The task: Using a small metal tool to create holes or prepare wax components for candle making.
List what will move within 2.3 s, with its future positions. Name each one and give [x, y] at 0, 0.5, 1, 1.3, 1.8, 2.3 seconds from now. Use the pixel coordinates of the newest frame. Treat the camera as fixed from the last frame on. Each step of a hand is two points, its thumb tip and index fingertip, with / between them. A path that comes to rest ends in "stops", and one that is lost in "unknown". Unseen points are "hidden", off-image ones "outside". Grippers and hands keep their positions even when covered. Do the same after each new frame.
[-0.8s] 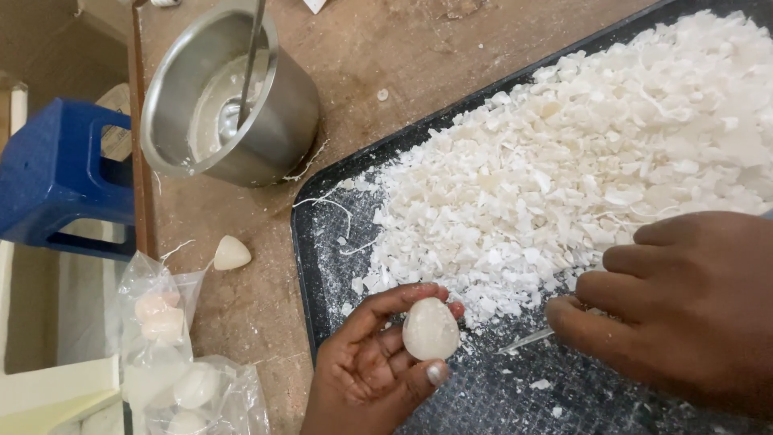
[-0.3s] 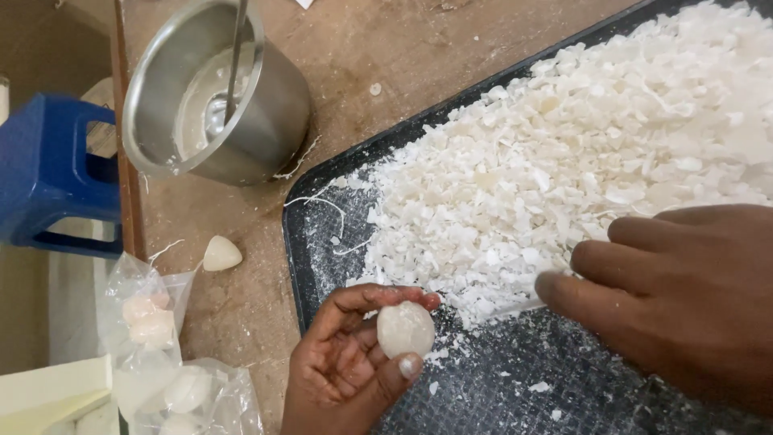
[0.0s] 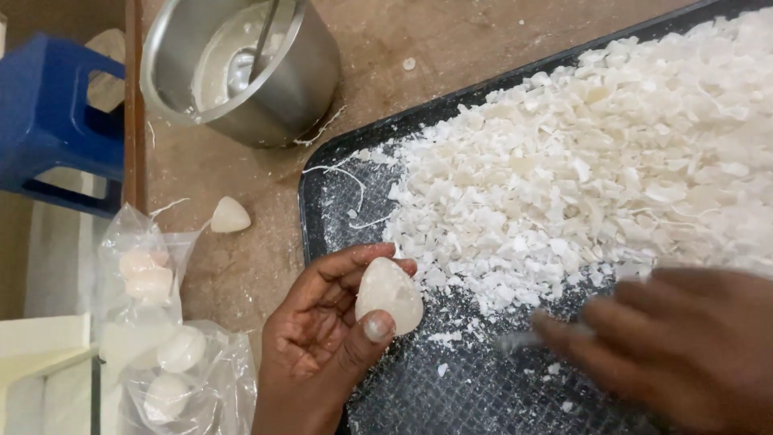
white cone-shaped wax piece with hole: [389, 296] [418, 357] [359, 305] [366, 277] [387, 293] [440, 324]
thin metal blade tool: [531, 340] [553, 298] [517, 339] [517, 286] [537, 266] [539, 270]
left hand: [389, 307]/[381, 252] [388, 368]/[425, 301] [336, 318]/[357, 256] [343, 284]/[363, 236] [353, 290]/[386, 251] [438, 353]/[434, 285]
right hand: [613, 411]/[555, 327] [614, 347]/[559, 276] [626, 389]/[539, 323] [632, 394]/[564, 288] [636, 365]/[582, 261] [643, 325]/[583, 274]

